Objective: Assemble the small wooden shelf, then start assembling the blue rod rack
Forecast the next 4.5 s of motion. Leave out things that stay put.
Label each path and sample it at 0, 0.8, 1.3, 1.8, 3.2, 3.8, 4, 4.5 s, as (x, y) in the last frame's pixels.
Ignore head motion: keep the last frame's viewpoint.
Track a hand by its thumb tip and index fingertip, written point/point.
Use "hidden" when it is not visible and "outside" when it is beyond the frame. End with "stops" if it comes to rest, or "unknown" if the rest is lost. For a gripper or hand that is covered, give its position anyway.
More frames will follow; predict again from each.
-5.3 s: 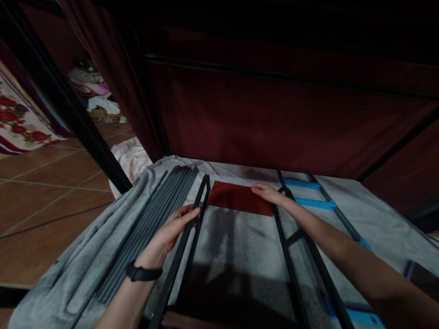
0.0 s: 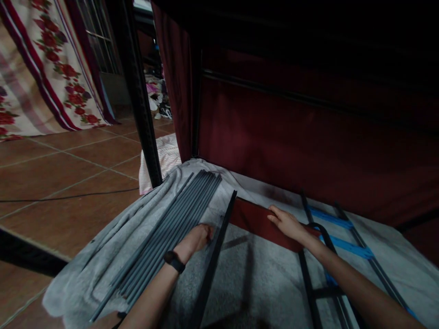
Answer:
left hand: (207, 239)/(209, 242) (227, 197)/(225, 197) (229, 195)/(226, 197) (226, 196)/(226, 197) (220, 210)/(223, 212) (225, 219)/(227, 221) unknown

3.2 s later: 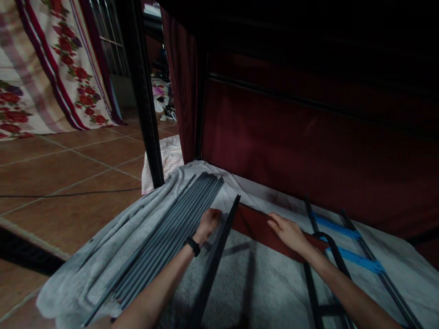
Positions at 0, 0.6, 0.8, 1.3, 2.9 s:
black metal side frame: (216, 260) (216, 260) (216, 260) hidden (204, 259)
left hand: (221, 214)/(224, 216) (226, 223)/(228, 226) unknown

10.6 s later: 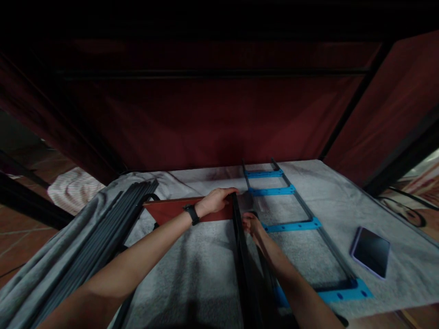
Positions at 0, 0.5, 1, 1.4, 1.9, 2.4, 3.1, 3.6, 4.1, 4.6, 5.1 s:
black metal side frame: (243, 260) (243, 256) (243, 256) (244, 255) (243, 255) (242, 253) stops
left hand: (227, 203)/(239, 193) (226, 202)/(237, 188) (231, 201)/(238, 190) (234, 200)/(238, 190) (233, 202)/(238, 191) (231, 202)/(233, 199) stops

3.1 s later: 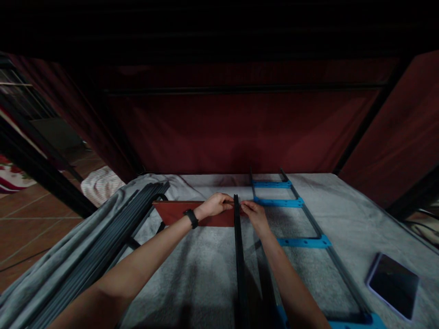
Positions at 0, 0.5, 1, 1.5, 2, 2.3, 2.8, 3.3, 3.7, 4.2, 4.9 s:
right hand: (240, 205)/(242, 204) (240, 203)/(237, 207) (241, 200)/(239, 217) (241, 204)/(241, 213) (244, 200)/(240, 207) (243, 199)/(240, 211) (240, 200)/(239, 204) unknown

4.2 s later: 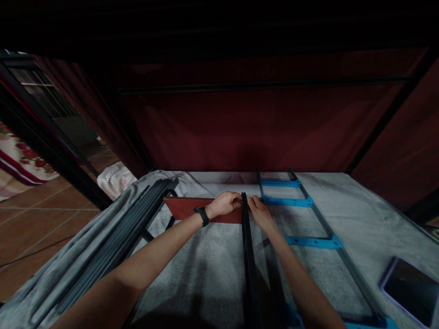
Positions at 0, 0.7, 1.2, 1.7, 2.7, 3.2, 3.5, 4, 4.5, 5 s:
right hand: (249, 200)/(248, 206) (249, 202)/(247, 206) (253, 201)/(247, 206) (250, 225)/(245, 224) (247, 215)/(245, 223) (247, 215)/(249, 223) (251, 212)/(249, 220) (248, 219)/(246, 224) (247, 217)/(245, 220) (247, 218)/(245, 223)

